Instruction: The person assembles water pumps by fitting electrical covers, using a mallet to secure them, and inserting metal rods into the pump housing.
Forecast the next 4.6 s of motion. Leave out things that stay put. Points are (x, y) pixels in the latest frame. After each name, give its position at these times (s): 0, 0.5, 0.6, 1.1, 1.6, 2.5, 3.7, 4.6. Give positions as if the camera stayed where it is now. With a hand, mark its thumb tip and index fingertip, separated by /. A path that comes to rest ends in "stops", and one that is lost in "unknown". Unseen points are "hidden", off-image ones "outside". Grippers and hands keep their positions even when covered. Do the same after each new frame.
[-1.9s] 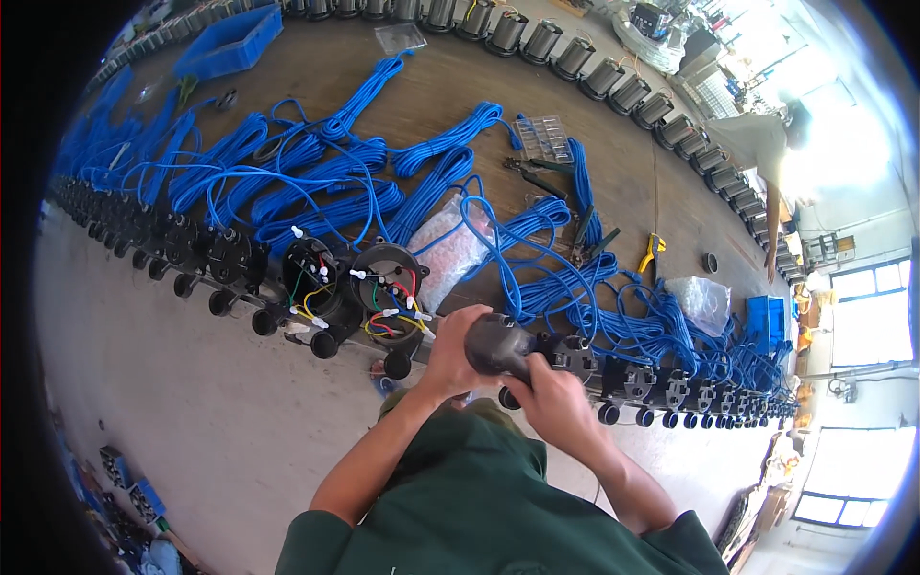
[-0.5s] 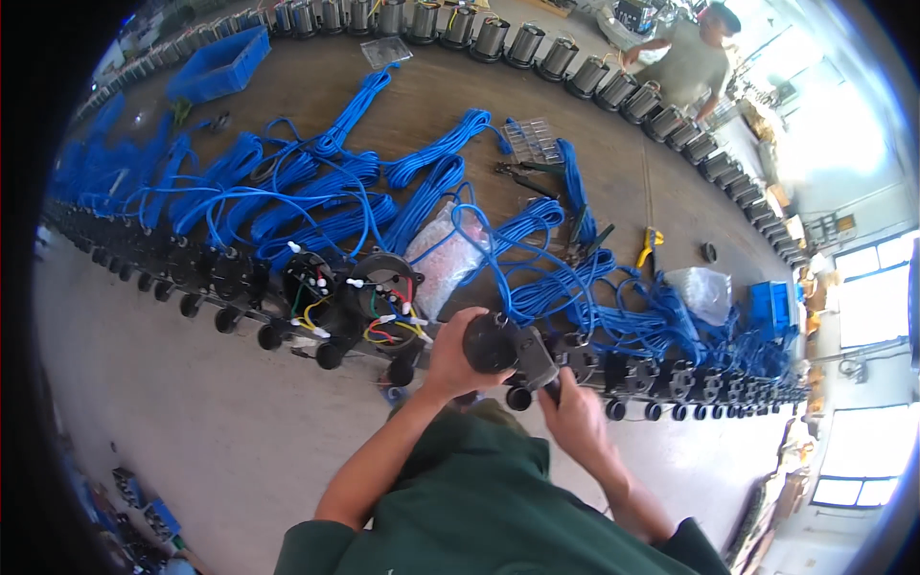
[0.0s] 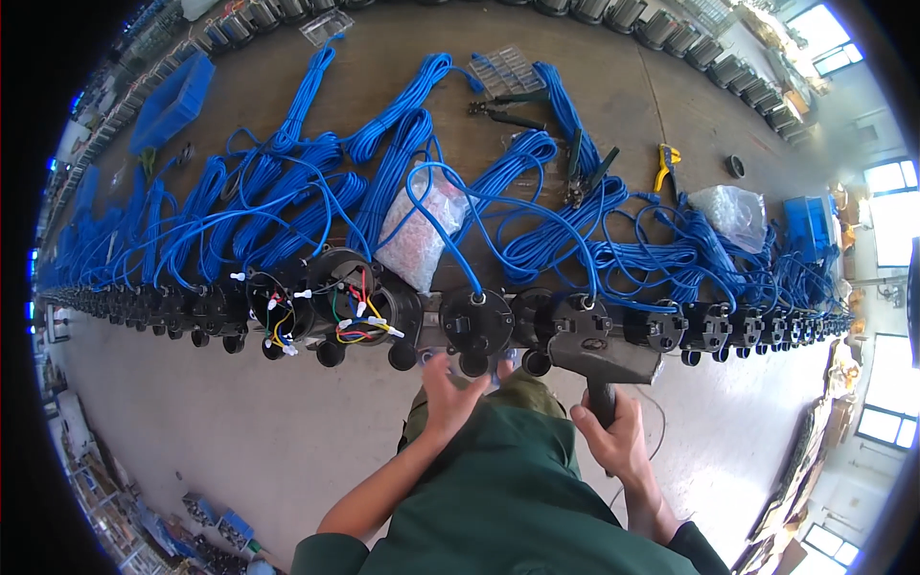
steel-headed mallet: (601, 367) (575, 407) (555, 422) (512, 398) (511, 478) (517, 476) (528, 433) (522, 413)
left hand: (483, 377)/(451, 347) (489, 361)/(480, 364) (493, 362)/(486, 361) (485, 357)/(475, 347) (491, 362)/(479, 355) (487, 366)/(476, 353) (483, 385)/(469, 365) (485, 378)/(476, 361)
right hand: (576, 407)/(588, 413) (553, 429)/(562, 423) (543, 434)/(553, 420) (525, 412)/(534, 406) (515, 431)/(533, 436) (517, 430)/(527, 425) (535, 431)/(540, 423) (538, 417)/(541, 409)

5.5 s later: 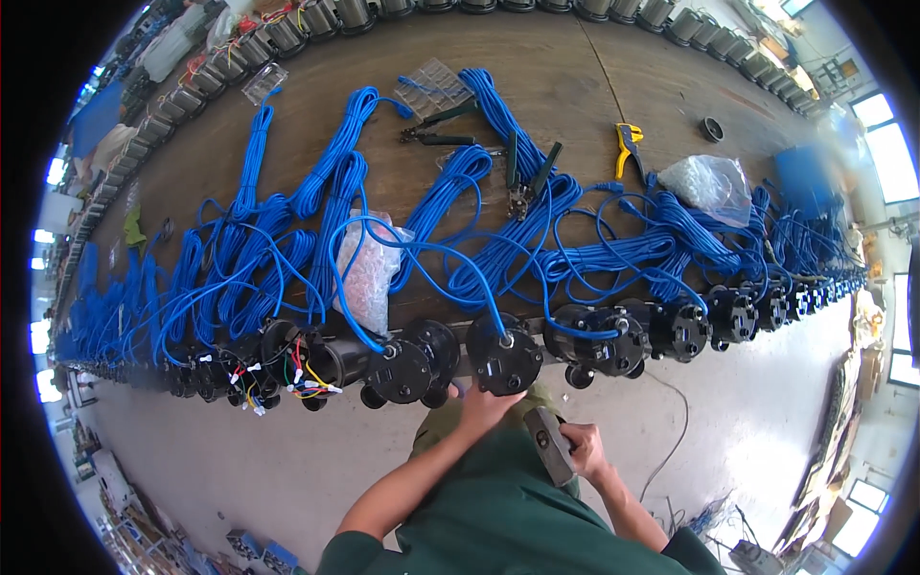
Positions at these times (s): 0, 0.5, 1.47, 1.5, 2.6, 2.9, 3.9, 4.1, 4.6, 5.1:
steel-headed mallet: (551, 444) (573, 425) (573, 408) (574, 407) (618, 407) (555, 442) (563, 480) (557, 429) (549, 445) (565, 441)
black water pump with blue cable: (505, 355) (503, 355) (507, 356) (506, 356) (501, 360) (499, 358) (497, 358) (500, 353) (500, 358) (487, 368)
left hand: (519, 396)/(502, 377) (523, 391)/(512, 373) (527, 399)/(514, 382) (526, 395)/(513, 377) (523, 393)/(510, 381) (522, 387)/(509, 374) (521, 385)/(509, 375) (522, 390)/(509, 375) (523, 387)/(509, 374) (463, 388)/(454, 391)
right hand: (551, 449)/(559, 441) (564, 436)/(573, 433) (563, 426)/(566, 422) (567, 426)/(569, 421) (597, 431)/(596, 428) (562, 446)/(570, 436) (558, 448)/(565, 440) (561, 429)/(568, 424) (556, 447)/(560, 439) (569, 447)/(574, 446)

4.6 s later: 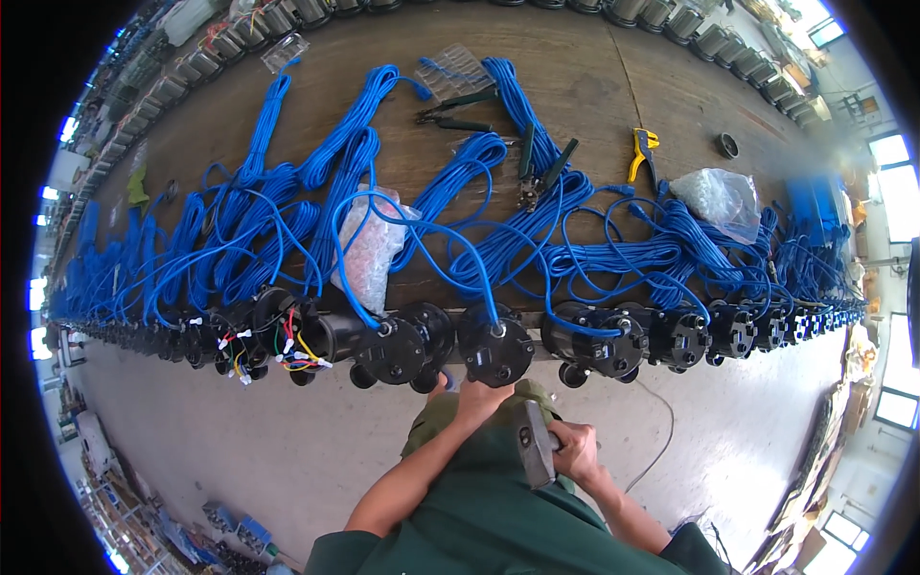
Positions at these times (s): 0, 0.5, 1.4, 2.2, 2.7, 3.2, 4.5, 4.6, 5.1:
steel-headed mallet: (536, 443) (555, 437) (527, 375) (511, 268) stops
black electrical cover with cable: (237, 335) (237, 335) (237, 335) (237, 335) (231, 297) (261, 310) (278, 325) (283, 325) (287, 355)
left hand: (514, 381)/(500, 367) (454, 377)/(444, 380) (377, 392)/(381, 400) (268, 351)/(293, 355) (257, 301)/(271, 310) (296, 332)/(300, 308) (303, 336)/(314, 338) (314, 344)/(319, 339) (343, 345)/(315, 327)
right hand: (543, 445)/(548, 437) (556, 446)/(561, 446) (533, 397)/(557, 380) (458, 233)/(459, 210) (330, 281)/(336, 272) (313, 297)/(302, 263) (299, 307)/(315, 285) (305, 308)/(319, 286) (307, 379)/(303, 299)

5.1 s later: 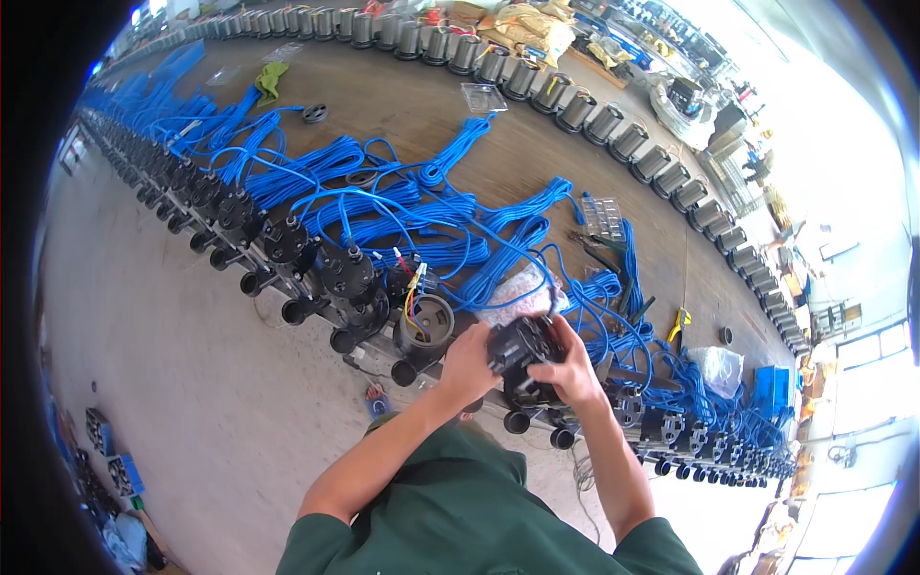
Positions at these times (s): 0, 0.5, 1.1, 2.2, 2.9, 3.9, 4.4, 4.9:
black electrical cover with cable: (523, 349) (522, 335) (515, 334) (506, 340) (498, 349) (489, 347) (502, 346) (503, 348)
left hand: (505, 366)/(494, 341) (504, 364)/(500, 340) (506, 365)/(488, 317) (496, 379)/(481, 359) (492, 390)/(472, 332) (471, 355)/(468, 317) (492, 351)/(487, 328) (491, 355)/(486, 330)
right hand: (531, 374)/(533, 317) (528, 343)/(532, 317) (527, 343)/(532, 314) (507, 362)/(528, 312) (498, 377)/(520, 320) (479, 375)/(496, 320) (645, 316)/(648, 311) (635, 378)/(645, 375)

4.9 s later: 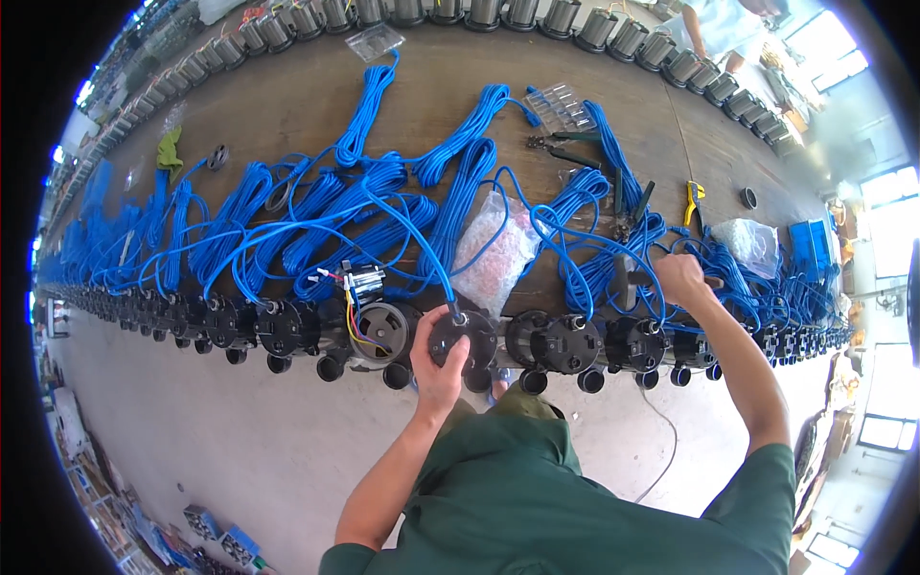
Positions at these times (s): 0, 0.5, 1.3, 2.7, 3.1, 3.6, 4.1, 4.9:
steel-headed mallet: (630, 280) (720, 358) (511, 405) (515, 429) (582, 406) (577, 365) (514, 367) (552, 329)
black electrical cover with cable: (461, 341) (458, 343) (470, 348) (472, 344) (471, 343) (480, 340) stops
left hand: (463, 340)/(449, 311) (457, 344)/(440, 320) (471, 349)/(452, 319) (473, 345)/(462, 311) (471, 343)/(460, 312) (482, 339)/(469, 309) (507, 371)/(469, 304) (499, 363)/(468, 306)
right hand: (655, 288)/(667, 279) (687, 410)/(682, 402) (508, 425)/(519, 438) (523, 456)/(534, 449) (565, 434)/(574, 425) (549, 400)/(563, 395) (503, 397)/(510, 383) (548, 395)/(561, 393)

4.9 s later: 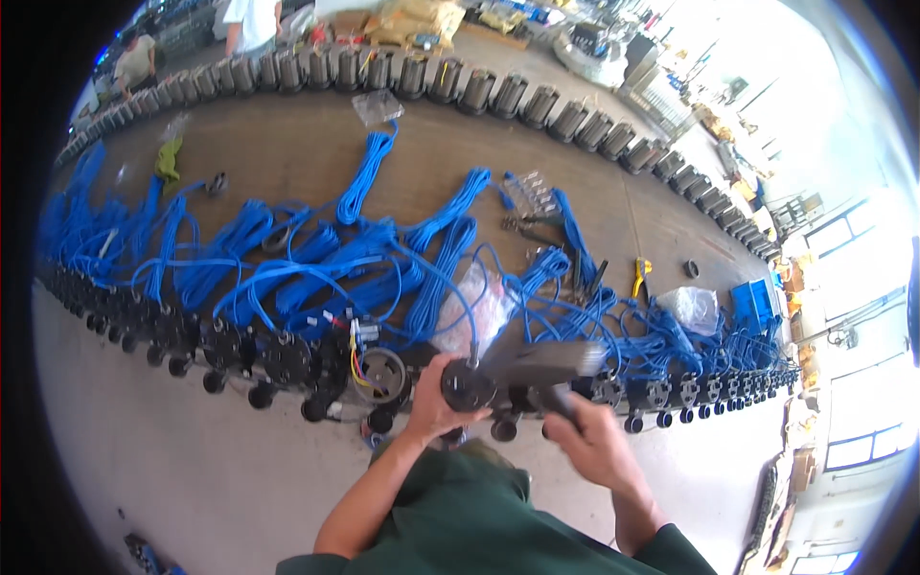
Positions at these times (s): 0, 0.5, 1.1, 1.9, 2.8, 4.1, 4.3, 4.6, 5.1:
steel-headed mallet: (543, 369) (509, 396) (520, 393) (550, 462) (493, 463) (530, 436) (573, 420) (521, 390) (488, 375)
cylindrical pump housing: (464, 395) (457, 393) (469, 396) (449, 409) (449, 404) stops
black electrical cover with cable: (469, 384) (462, 384) (471, 387) (449, 411) (449, 406) (448, 409) (450, 404) (455, 390) (451, 385)
left hand: (484, 409)/(460, 358) (476, 412)/(461, 362) (483, 415)/(460, 357) (459, 425)/(452, 426) (453, 420)/(457, 414) (470, 440)/(458, 417) (466, 441)/(450, 429) (471, 432)/(455, 439) (473, 435)/(456, 432)
right hand: (542, 421)/(549, 422) (517, 435)/(535, 425) (530, 426)/(541, 429) (537, 474)/(545, 474) (497, 467)/(506, 464) (516, 463)/(520, 474) (552, 442)/(549, 442) (527, 428)/(540, 429) (507, 411)/(516, 419)

